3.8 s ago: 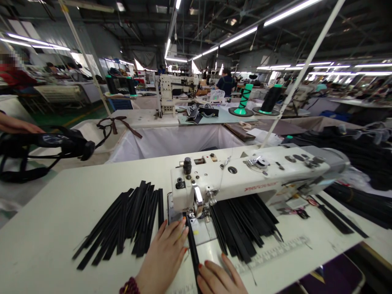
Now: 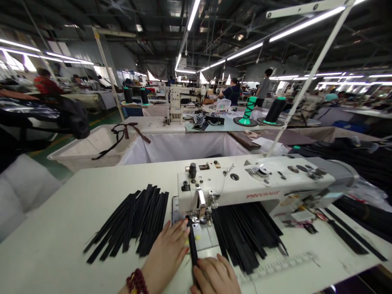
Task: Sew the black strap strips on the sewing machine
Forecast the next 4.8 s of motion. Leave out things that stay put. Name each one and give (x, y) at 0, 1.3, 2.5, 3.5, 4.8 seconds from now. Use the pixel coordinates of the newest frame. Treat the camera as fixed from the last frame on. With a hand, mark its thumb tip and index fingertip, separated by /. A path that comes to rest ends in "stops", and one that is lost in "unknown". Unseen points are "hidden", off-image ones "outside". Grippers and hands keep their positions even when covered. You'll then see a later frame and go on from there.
black strap strip: (193, 247) (194, 249) (189, 226) (189, 221) (176, 206)
left hand: (184, 244)/(192, 230) (185, 244)/(192, 229) (184, 236)/(188, 226) (186, 236)/(188, 226) (170, 193)/(168, 199)

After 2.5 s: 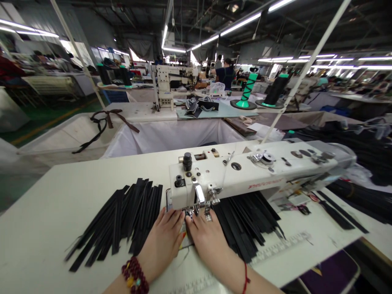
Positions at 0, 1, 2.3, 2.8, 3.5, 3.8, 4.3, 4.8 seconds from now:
black strap strip: (186, 217) (184, 212) (170, 200) (157, 211) stops
black strap strip: hidden hidden hidden (187, 270) (191, 246) (191, 246) (193, 251) (192, 241)
left hand: (180, 230)/(184, 219) (183, 230)/(184, 219) (163, 188)/(160, 195) (188, 256)/(188, 266) (181, 244)/(187, 226) (181, 241)/(186, 224) (185, 247)/(189, 229) (181, 235)/(187, 219)
right hand: (191, 223)/(186, 218) (197, 266)/(190, 259) (196, 265)/(189, 258) unknown

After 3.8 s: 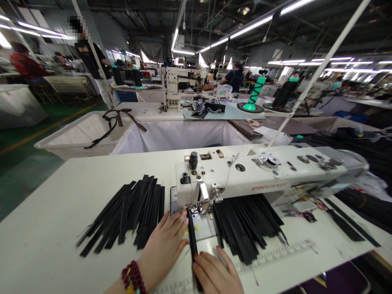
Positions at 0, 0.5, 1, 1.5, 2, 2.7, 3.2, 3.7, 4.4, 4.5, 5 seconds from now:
black strap strip: (193, 243) (195, 247) (194, 237) (191, 224) (190, 217) (188, 215) (164, 199) stops
black strap strip: hidden hidden hidden hidden hidden (219, 229) (227, 235) (194, 243) (194, 238) stops
left hand: (183, 238)/(189, 221) (186, 244)/(191, 227) (183, 232)/(190, 217) (183, 228)/(188, 217) (184, 228)/(187, 218) (181, 206)/(188, 209) (179, 232)/(187, 219) (184, 247)/(192, 231) (186, 235)/(190, 219) (186, 234)/(190, 218) (188, 244)/(191, 226)
right hand: (203, 277)/(193, 269) (205, 286)/(198, 284) (193, 277)/(194, 260) (194, 249)/(191, 240) (195, 229)/(189, 223) (221, 243)/(221, 238) (240, 262)/(236, 256) unknown

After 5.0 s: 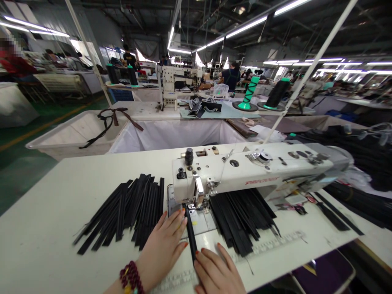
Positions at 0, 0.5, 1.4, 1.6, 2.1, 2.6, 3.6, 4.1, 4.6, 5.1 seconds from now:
black strap strip: (191, 235) (188, 221) (186, 215) (186, 215) (182, 208) (172, 193) (162, 197) stops
left hand: (185, 240)/(188, 222) (183, 226)/(186, 212) (181, 223)/(184, 214) (181, 223)/(184, 214) unknown
right hand: (194, 282)/(193, 265) (190, 247)/(188, 240) (190, 217)/(185, 211) (191, 218)/(186, 211) (193, 219)/(186, 214) (191, 220)/(185, 217) (201, 267)/(192, 261) (201, 268)/(194, 265) (201, 267)/(192, 262) (199, 273)/(192, 263)

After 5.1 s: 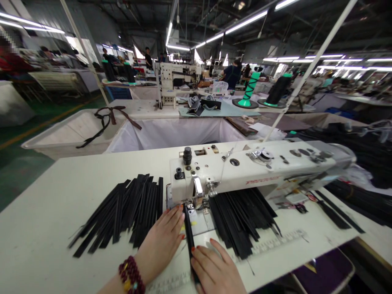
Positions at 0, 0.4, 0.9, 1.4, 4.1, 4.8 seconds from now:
black strap strip: (189, 235) (191, 239) (189, 225) (187, 218) (159, 201) (159, 201)
left hand: (181, 233)/(187, 217) (181, 236)/(187, 221) (180, 225)/(185, 214) (180, 224)/(183, 216) (180, 239)/(187, 224) (179, 232)/(187, 218)
right hand: (199, 276)/(192, 264) (203, 286)/(195, 272) (192, 256)/(191, 248) (193, 232)/(186, 226) unknown

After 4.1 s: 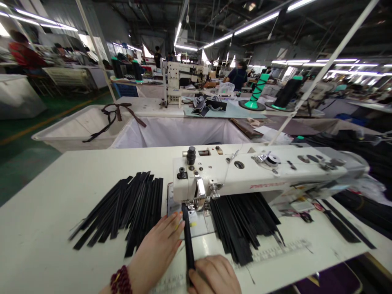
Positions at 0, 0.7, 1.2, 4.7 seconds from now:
black strap strip: (188, 239) (189, 233) (189, 236) (160, 196)

